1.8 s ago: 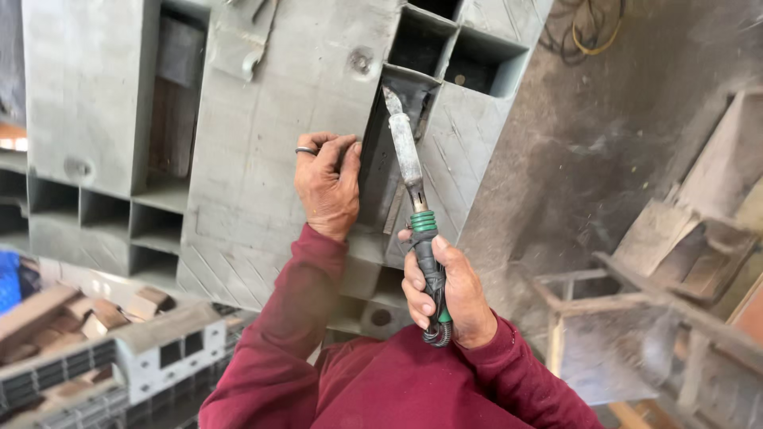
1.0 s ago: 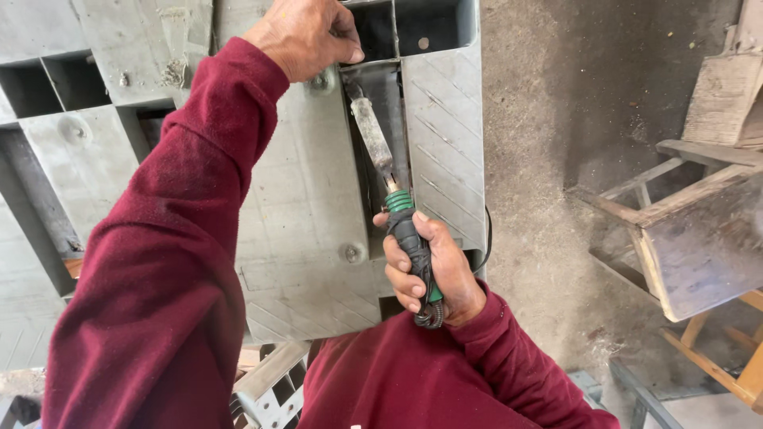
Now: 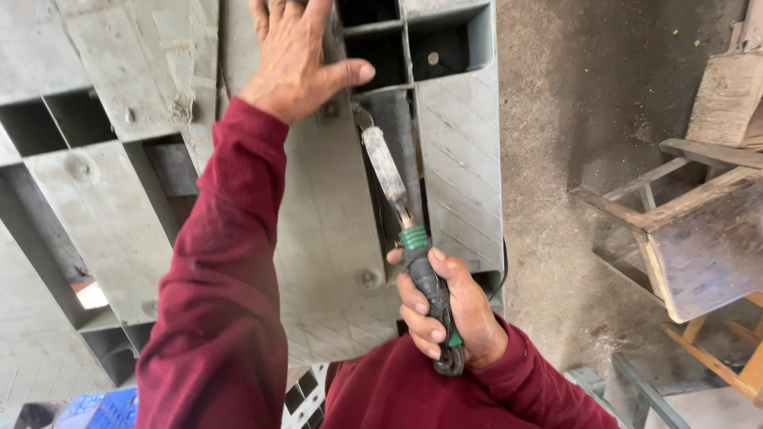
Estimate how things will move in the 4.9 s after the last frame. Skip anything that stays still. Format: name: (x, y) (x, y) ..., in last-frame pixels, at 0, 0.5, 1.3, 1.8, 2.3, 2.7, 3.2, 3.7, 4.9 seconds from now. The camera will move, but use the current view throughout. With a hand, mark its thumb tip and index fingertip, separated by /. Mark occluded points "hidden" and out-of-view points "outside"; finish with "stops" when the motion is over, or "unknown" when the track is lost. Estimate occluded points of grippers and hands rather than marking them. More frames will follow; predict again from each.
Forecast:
soldering iron with green and black handle: (410, 229) (408, 223) (409, 226) (427, 205) (431, 204) (436, 204) (422, 239) (433, 223) (428, 225)
left hand: (376, 76)/outside (365, 56)/outside (351, 31)/outside (343, 26)/outside (340, 25)/outside (336, 29)/outside (328, 40)/(316, 16) (330, 34)/(317, 18) (357, 95)/(365, 87)
right hand: (440, 247)/(393, 260) (438, 240)/(391, 256) (437, 246)/(393, 259) (434, 260)/(448, 201) (445, 267)/(452, 214) (452, 262)/(463, 207) (446, 279)/(404, 266) (457, 244)/(413, 248) (448, 241)/(405, 253)

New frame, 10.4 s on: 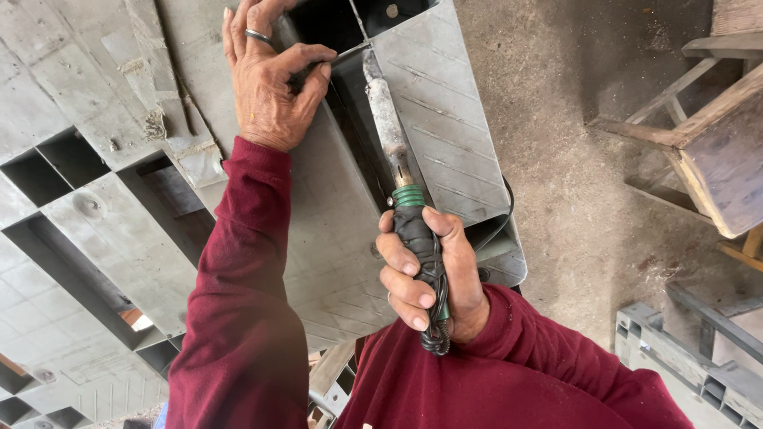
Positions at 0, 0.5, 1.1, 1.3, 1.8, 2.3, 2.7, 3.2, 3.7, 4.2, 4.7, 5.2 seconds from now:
soldering iron with green and black handle: (407, 193) (413, 202) (445, 137) (449, 131) (464, 117) (466, 115) (452, 113) (438, 118) (435, 123) (400, 135) (390, 149) (436, 159)
left hand: (324, 74)/(330, 57) (310, 68)/(319, 52) (296, 53)/(299, 38) (298, 51)/(299, 37) (301, 48)/(303, 36) (307, 52)/(305, 38) (306, 51)/(305, 38) (306, 52)/(306, 40) (304, 50)/(304, 40) (277, 45)/(283, 25) (266, 48)/(270, 16) (247, 44)/(241, 3)
right hand: (431, 206)/(389, 226) (419, 243)/(399, 225) (476, 206)/(455, 157) (481, 200)/(455, 147) (499, 193)/(465, 136) (497, 191)/(468, 132) (491, 181)/(465, 121) (468, 183)/(456, 126) (462, 190)/(456, 134) (433, 194)/(422, 142) (416, 209)/(411, 155) (453, 229)/(450, 168)

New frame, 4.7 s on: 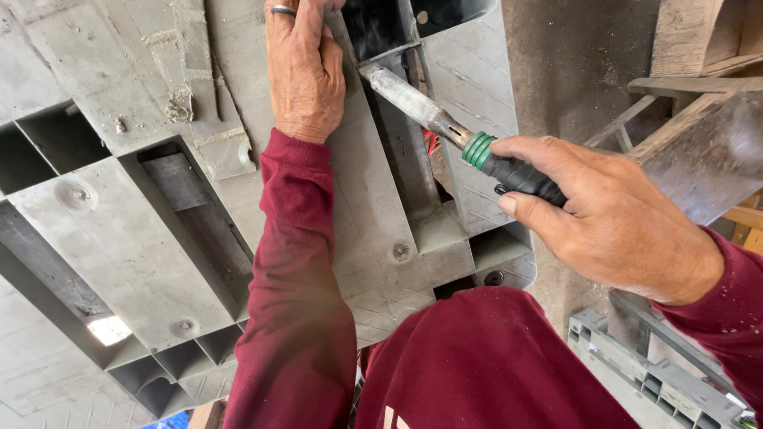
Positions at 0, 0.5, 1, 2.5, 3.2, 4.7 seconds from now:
soldering iron with green and black handle: (471, 144) (505, 158) (457, 172) (503, 183) (490, 137) (515, 176)
left hand: (318, 37)/(334, 3) (299, 30)/outside (293, 28)/outside (294, 28)/outside (373, 75)/(380, 55) (362, 67)/(376, 55)
right hand: (499, 204)/(490, 151) (525, 225)/(513, 168) (502, 195)/(451, 197) (516, 246)/(525, 185) (509, 226)/(494, 162) (532, 242)/(540, 180)

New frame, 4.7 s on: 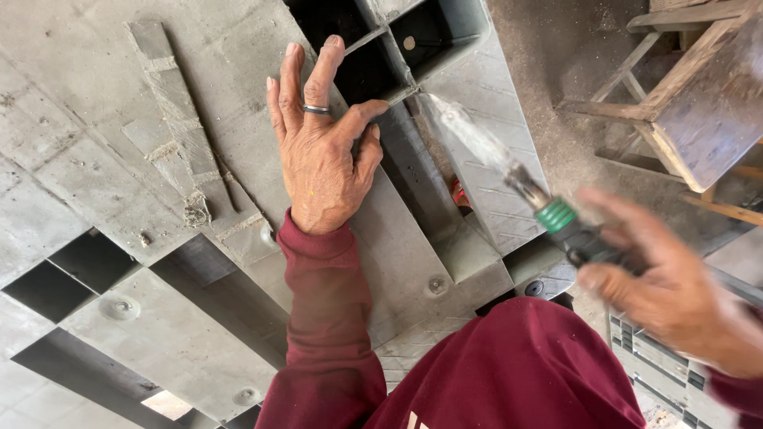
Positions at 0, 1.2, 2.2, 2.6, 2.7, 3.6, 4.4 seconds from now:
soldering iron with green and black handle: (546, 209) (553, 219) (527, 200) (548, 236) (555, 242) (590, 128) (570, 52)
left hand: (366, 132)/(379, 119) (355, 132)/(366, 120) (365, 136)/(376, 117) (348, 142)/(345, 126) (337, 133)/(327, 122) (315, 107)/(298, 99) (284, 115)/(267, 104)
right hand: (579, 279)/(573, 207) (567, 285)/(568, 216) (560, 284)/(547, 216) (564, 316)/(544, 250) (569, 314)/(546, 252) (650, 163)/(608, 124) (642, 52)/(579, 33)

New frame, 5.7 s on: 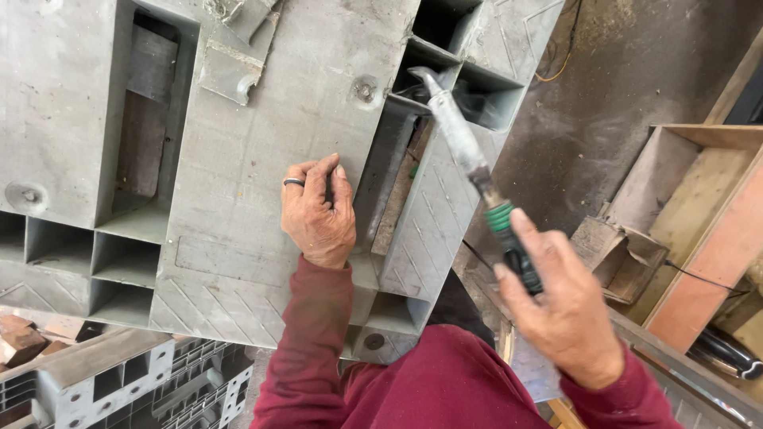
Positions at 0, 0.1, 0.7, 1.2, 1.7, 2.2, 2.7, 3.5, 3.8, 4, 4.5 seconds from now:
soldering iron with green and black handle: (495, 205) (504, 181) (467, 150) (474, 166) (456, 270) (483, 279) (493, 287) (455, 314) (457, 304) (434, 293) (375, 271)
left hand: (336, 167)/(335, 155) (336, 166)/(335, 154) (339, 167)/(336, 153) (334, 165)/(329, 155) outside outside (440, 372)/(421, 366) (442, 323)/(403, 326) (439, 331)/(395, 322) (415, 338)/(361, 326) (385, 315)/(338, 292)
right hand: (494, 269)/(514, 208) (511, 250)/(524, 191) (474, 218)/(481, 164) (481, 230)/(505, 175) (456, 328)/(447, 284) (500, 331)/(477, 292) (519, 332)/(499, 300) (484, 354)/(467, 329) (474, 345)/(465, 324) (447, 335)/(438, 311) (392, 315)/(384, 291)

